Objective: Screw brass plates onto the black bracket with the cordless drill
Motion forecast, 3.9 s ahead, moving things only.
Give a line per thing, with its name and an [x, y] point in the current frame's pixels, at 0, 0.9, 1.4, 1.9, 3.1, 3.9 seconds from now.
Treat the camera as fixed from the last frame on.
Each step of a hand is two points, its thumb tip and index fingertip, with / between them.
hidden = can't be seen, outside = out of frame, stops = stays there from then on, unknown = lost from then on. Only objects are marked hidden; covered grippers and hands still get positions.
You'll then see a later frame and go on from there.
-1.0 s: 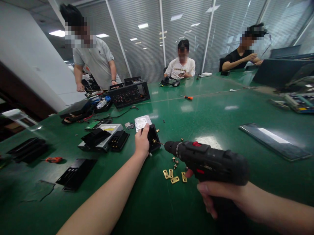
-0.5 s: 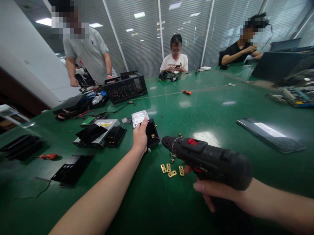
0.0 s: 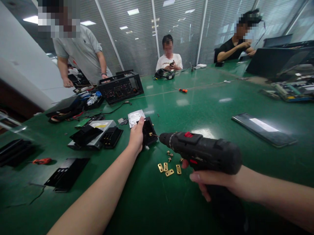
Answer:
black cordless drill: [202, 152] [194, 160] [193, 162] stops
right hand: [183, 177]/[181, 170] [171, 186]/[189, 194] [173, 190]/[178, 182] [176, 193]/[178, 189] [176, 196]/[183, 196] [176, 191]/[181, 191]

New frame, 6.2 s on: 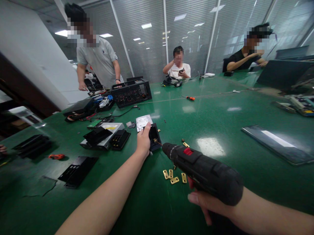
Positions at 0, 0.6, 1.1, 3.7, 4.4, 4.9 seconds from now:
right hand: [182, 198]/[186, 200] [182, 203]/[186, 204] [182, 199]/[175, 178] [183, 198]/[178, 188] [182, 198]/[176, 182] [188, 198]/[176, 166]

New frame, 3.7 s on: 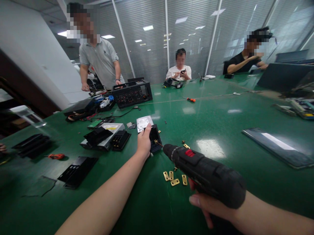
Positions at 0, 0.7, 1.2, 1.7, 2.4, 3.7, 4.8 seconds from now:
right hand: [183, 201]/[179, 190] [183, 201]/[177, 183] [188, 200]/[176, 168] [190, 200]/[180, 183] [184, 201]/[187, 199] [184, 199]/[181, 193] [184, 197]/[176, 174]

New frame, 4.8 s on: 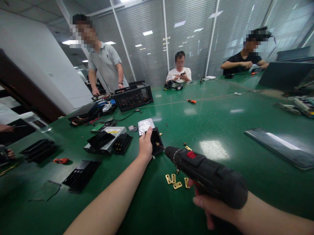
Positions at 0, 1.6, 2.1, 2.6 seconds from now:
left hand: [151, 126]/[154, 130] [142, 126]/[150, 130] [142, 126]/[149, 130] [146, 126]/[152, 131]

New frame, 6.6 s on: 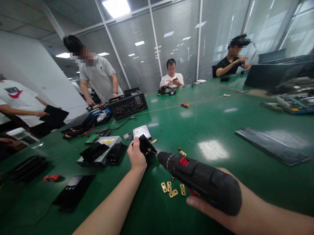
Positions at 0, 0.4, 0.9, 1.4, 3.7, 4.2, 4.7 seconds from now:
black cordless drill: [199, 181] [199, 181] [200, 181] hidden [209, 176] [203, 168] [199, 179]
left hand: [136, 136]/[144, 140] [136, 136]/[144, 139] [136, 137]/[143, 140] [139, 135]/[145, 139] [129, 137]/[137, 139] [131, 137]/[139, 140] [140, 134]/[146, 139]
right hand: [191, 196]/[189, 194] [192, 196]/[193, 205] [184, 206]/[194, 207] unknown

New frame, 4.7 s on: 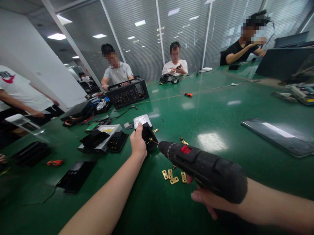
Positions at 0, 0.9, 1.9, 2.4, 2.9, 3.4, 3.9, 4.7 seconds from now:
black cordless drill: [202, 168] [202, 163] [201, 162] [200, 162] [204, 162] stops
right hand: [185, 199]/[179, 186] [185, 192]/[176, 173] [184, 192]/[187, 183] [182, 193]/[180, 181] [186, 190]/[189, 186] [187, 191]/[190, 189] [186, 189]/[184, 182] [186, 191]/[179, 169]

